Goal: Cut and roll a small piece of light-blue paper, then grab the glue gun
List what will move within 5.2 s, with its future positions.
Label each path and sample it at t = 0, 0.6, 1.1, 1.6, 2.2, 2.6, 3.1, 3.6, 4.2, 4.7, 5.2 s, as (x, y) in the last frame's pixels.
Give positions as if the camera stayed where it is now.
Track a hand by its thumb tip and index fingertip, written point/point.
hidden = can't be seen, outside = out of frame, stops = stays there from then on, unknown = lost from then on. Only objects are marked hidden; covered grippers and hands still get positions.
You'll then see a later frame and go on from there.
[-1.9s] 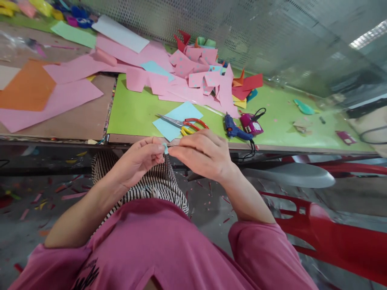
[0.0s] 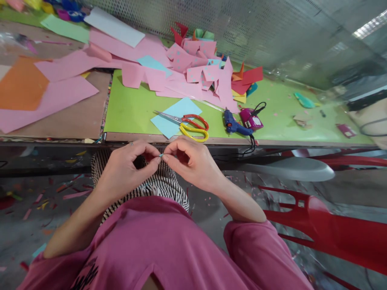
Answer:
scissors with red and yellow handles: (183, 124) (183, 124) (183, 124) (183, 124) (183, 124) (183, 124) (199, 115) (185, 136) (171, 152) (167, 159) (168, 158)
small light-blue paper piece: (161, 155) (161, 156) (162, 156) (164, 156) (153, 146) (146, 138) (155, 142) (162, 146) (146, 137) (133, 137) (134, 137)
left hand: (159, 158)/(158, 159) (158, 158)/(158, 160) (159, 157)/(158, 160) (159, 157)/(160, 161) (158, 158)/(161, 160) (147, 138)/(142, 146) (153, 142)/(149, 144) (157, 149)/(160, 150) (144, 137)/(141, 140) (139, 136)/(134, 140) (139, 137)/(135, 140)
right hand: (163, 156)/(167, 159) (160, 156)/(167, 159) (163, 157)/(166, 160) (166, 158)/(170, 161) (169, 157)/(168, 159) (196, 132)/(191, 122) (176, 139)/(186, 131) (160, 150)/(176, 142) (156, 171)/(172, 152) (154, 177)/(170, 153) (155, 176)/(171, 153)

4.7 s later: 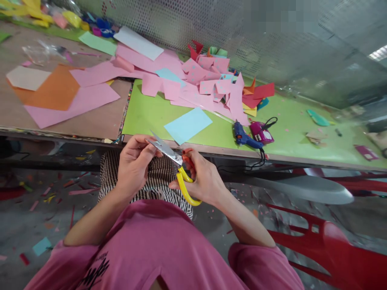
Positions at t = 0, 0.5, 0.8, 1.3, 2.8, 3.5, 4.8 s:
scissors with red and yellow handles: (181, 164) (182, 164) (183, 164) (183, 165) (219, 115) stops
small light-blue paper piece: (151, 142) (153, 141) (152, 142) hidden hidden (193, 116) hidden
left hand: (157, 141)/(151, 144) (158, 142)/(152, 144) (159, 143)/(153, 145) (159, 143)/(153, 146) (177, 114)/(175, 115) (190, 115)/(190, 117) unknown
right hand: (165, 181)/(181, 159) (166, 180)/(182, 159) (167, 180)/(183, 162) (168, 179)/(183, 163) (215, 121)/(222, 115) (214, 118)/(219, 113) (264, 131)/(262, 128)

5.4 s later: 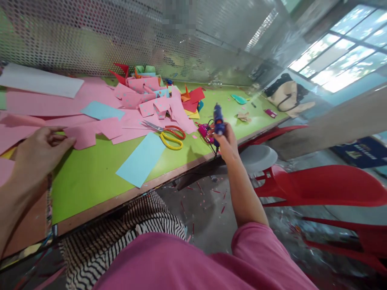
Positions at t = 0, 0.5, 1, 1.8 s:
blue hot glue gun: (218, 122) (154, 116) (95, 131) (92, 121)
right hand: (212, 133)/(211, 127) (154, 124)/(146, 128) (87, 137)/(101, 147) (89, 133)/(105, 133)

